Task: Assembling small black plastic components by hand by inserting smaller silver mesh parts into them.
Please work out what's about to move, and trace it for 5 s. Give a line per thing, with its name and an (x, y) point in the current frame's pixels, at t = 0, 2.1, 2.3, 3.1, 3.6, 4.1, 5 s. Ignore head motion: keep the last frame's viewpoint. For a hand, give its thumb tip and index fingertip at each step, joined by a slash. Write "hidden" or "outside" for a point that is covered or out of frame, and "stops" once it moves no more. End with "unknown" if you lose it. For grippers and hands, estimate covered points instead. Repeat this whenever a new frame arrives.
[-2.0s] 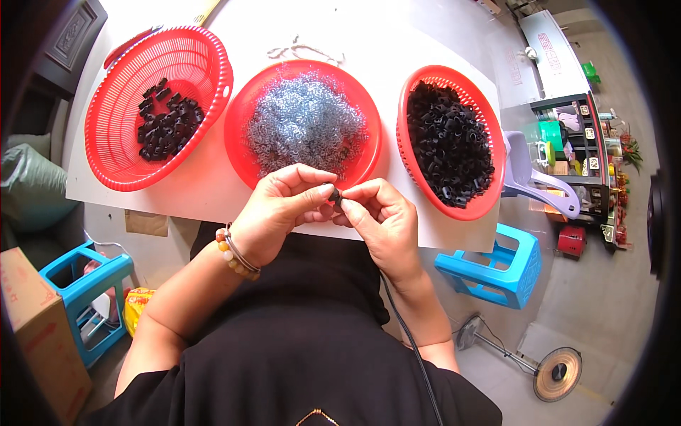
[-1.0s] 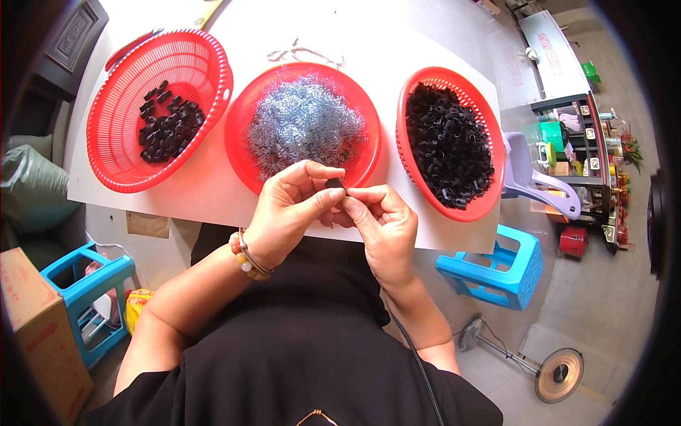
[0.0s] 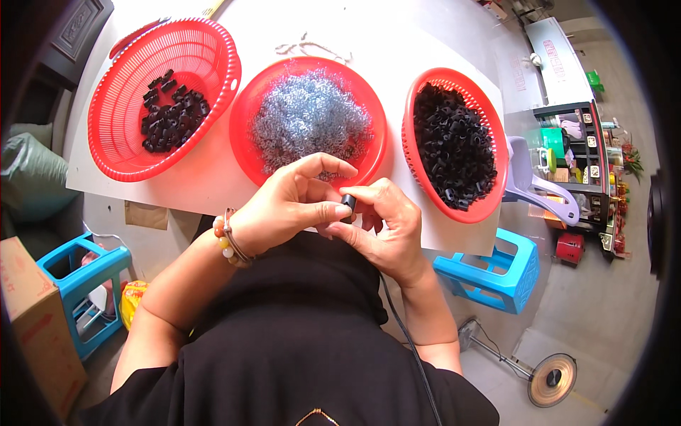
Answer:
small black plastic clip: (348, 204) (359, 229) (359, 227) (356, 209) (338, 201) (167, 81) hidden
left hand: (345, 208)/(352, 171) (346, 266)/(373, 197) (347, 259)/(370, 198) (345, 250)/(371, 182) (338, 198)/(349, 167) (156, 93)/(160, 73) (198, 100)/(201, 84)
right hand: (331, 229)/(346, 194) (339, 241)/(356, 214) (340, 237)/(356, 215) (338, 223)/(356, 200) (327, 217)/(347, 183) (455, 179)/(454, 170) (454, 188)/(455, 186)

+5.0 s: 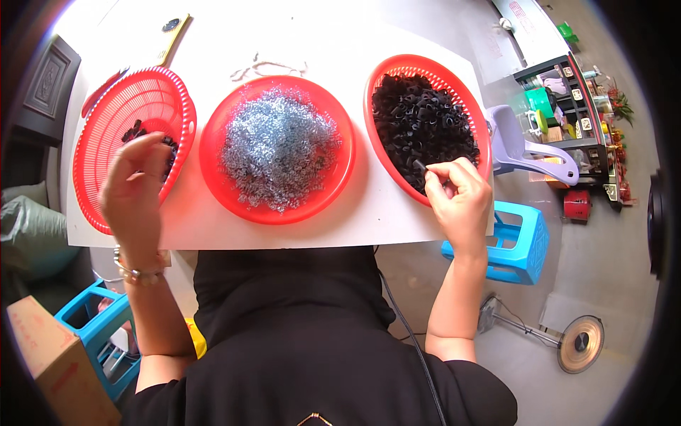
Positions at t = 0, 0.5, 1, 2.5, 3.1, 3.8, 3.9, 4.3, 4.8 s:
small black plastic clip half: (420, 168) (353, 184) (278, 205) (295, 195) (289, 193) (289, 193) (290, 193) (300, 192) (313, 191)
small black plastic clip half: hidden hidden hidden hidden hidden hidden (419, 155) (379, 187) (328, 199)
left hand: (160, 152)/(158, 137) (305, 214)/(310, 203) (280, 208)/(278, 196) (286, 196)/(283, 187) (276, 193)/(281, 180) (277, 190)/(287, 179) (278, 190)/(288, 178) (287, 193)/(299, 178) (296, 190)/(310, 176)
right hand: (431, 177)/(431, 174) (324, 222)/(319, 211) (330, 178)/(332, 176) (314, 199)/(321, 203) (360, 196)/(360, 172) (411, 153)/(416, 150) (419, 155)/(425, 152) (375, 198)/(383, 176) (334, 205)/(333, 190)

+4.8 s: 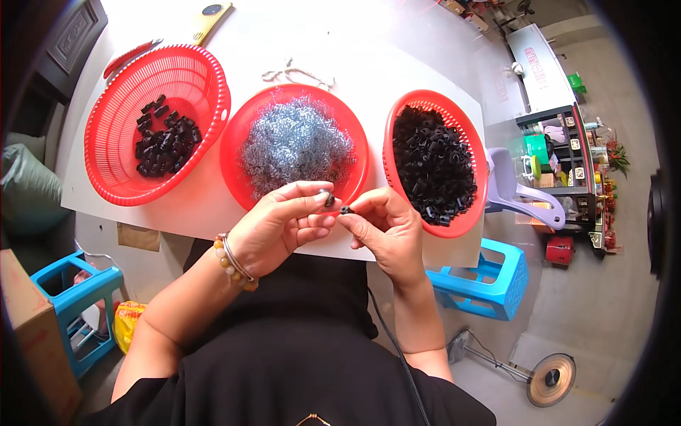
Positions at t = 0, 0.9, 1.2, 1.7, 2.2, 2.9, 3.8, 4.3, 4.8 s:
small black plastic clip half: (330, 200) (326, 200) (330, 199) (335, 200) (342, 218) (342, 229) (339, 235) stops
small black plastic clip half: (346, 210) (336, 207) (338, 204) (338, 202) (345, 219) (345, 229) (342, 236) stops
left hand: (315, 196)/(329, 186) (322, 202)/(326, 190) (330, 205)/(334, 189) (337, 205)/(344, 192) (339, 223)/(341, 160) (333, 236)/(353, 200) (326, 241)/(345, 216) stops
right hand: (350, 216)/(351, 203) (345, 212)/(341, 200) (349, 210)/(344, 201) (343, 219)/(350, 184) (325, 240)/(338, 203) (326, 252)/(338, 212) (324, 255)/(337, 217) stops

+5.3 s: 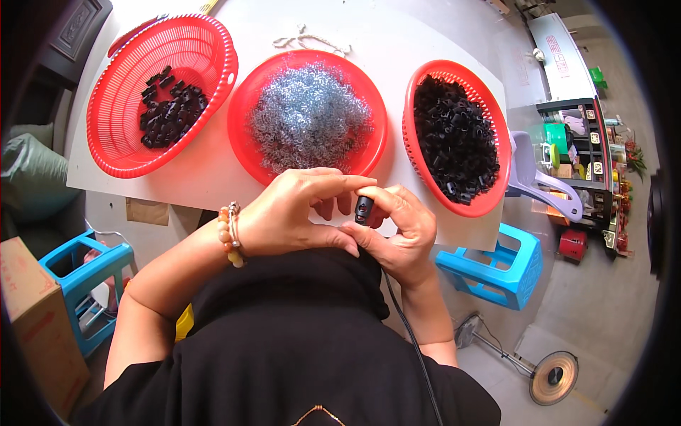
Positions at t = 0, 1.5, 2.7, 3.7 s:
small black plastic clip half: (363, 210) (343, 191) hidden hidden
small black plastic clip half: (366, 211) (344, 194) hidden hidden
left hand: (349, 249)/(376, 179) (345, 188)/(356, 141) (170, 94)/(174, 76) (194, 99)/(200, 81)
right hand: (344, 226)/(360, 193) (329, 202)/(355, 174) (452, 154)/(458, 156) (453, 166)/(453, 157)

